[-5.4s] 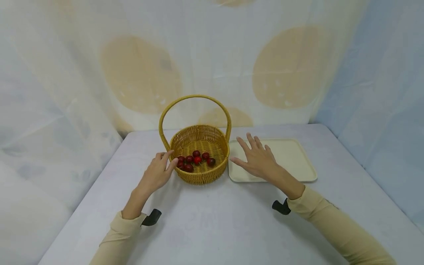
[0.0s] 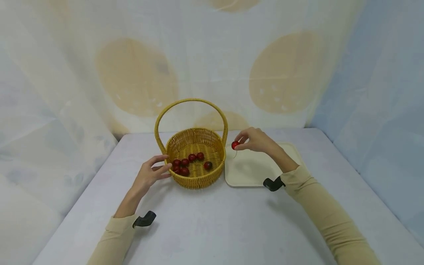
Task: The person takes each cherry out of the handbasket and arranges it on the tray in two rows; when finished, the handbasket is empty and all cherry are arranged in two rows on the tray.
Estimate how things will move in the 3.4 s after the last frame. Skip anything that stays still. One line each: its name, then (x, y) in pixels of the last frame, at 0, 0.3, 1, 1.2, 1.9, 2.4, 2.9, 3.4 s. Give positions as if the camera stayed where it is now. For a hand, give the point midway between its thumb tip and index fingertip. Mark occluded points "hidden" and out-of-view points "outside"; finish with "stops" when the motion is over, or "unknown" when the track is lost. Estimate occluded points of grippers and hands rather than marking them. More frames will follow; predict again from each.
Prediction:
right hand: (236, 146) (241, 147) (235, 148) (234, 149) (237, 145) (235, 144) (226, 148) (208, 153)

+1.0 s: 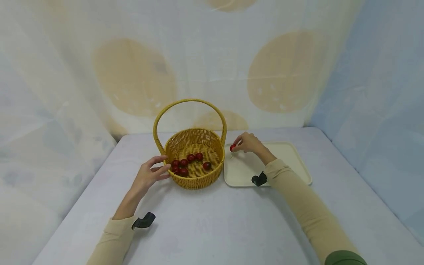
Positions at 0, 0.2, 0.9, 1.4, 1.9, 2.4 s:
right hand: (234, 148) (233, 149) (236, 145) (234, 144) (225, 148) (206, 153)

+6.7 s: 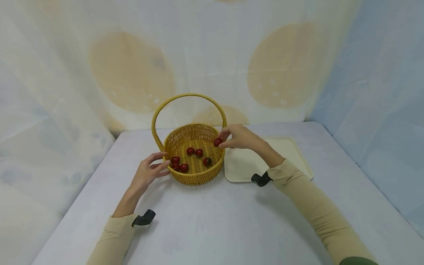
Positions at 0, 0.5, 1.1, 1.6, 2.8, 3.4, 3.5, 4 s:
dark red cherry: (217, 142) (239, 140) (243, 142) (241, 144) (240, 144) hidden hidden hidden
right hand: (220, 144) (241, 143) (245, 144) (242, 145) (243, 140) (235, 142) (232, 143) (218, 144)

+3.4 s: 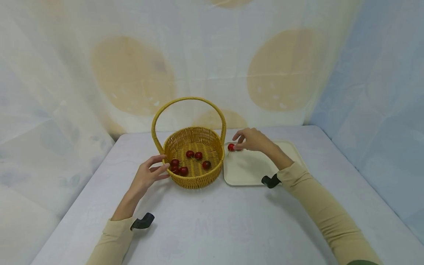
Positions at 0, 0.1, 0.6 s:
right hand: (234, 144) (232, 145) (218, 147)

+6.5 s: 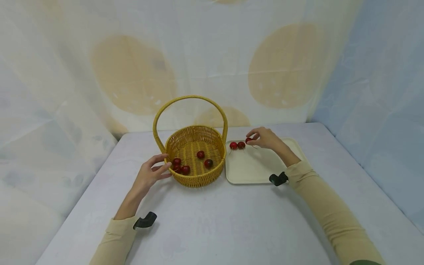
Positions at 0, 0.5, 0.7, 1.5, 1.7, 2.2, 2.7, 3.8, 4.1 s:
right hand: (248, 141) (249, 143) (249, 143) (251, 142) (251, 143) (250, 141) (250, 138) (221, 143) (211, 147)

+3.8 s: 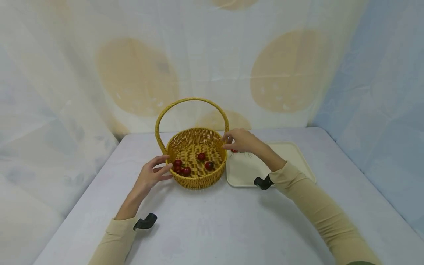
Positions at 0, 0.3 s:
right hand: (223, 145) (212, 149)

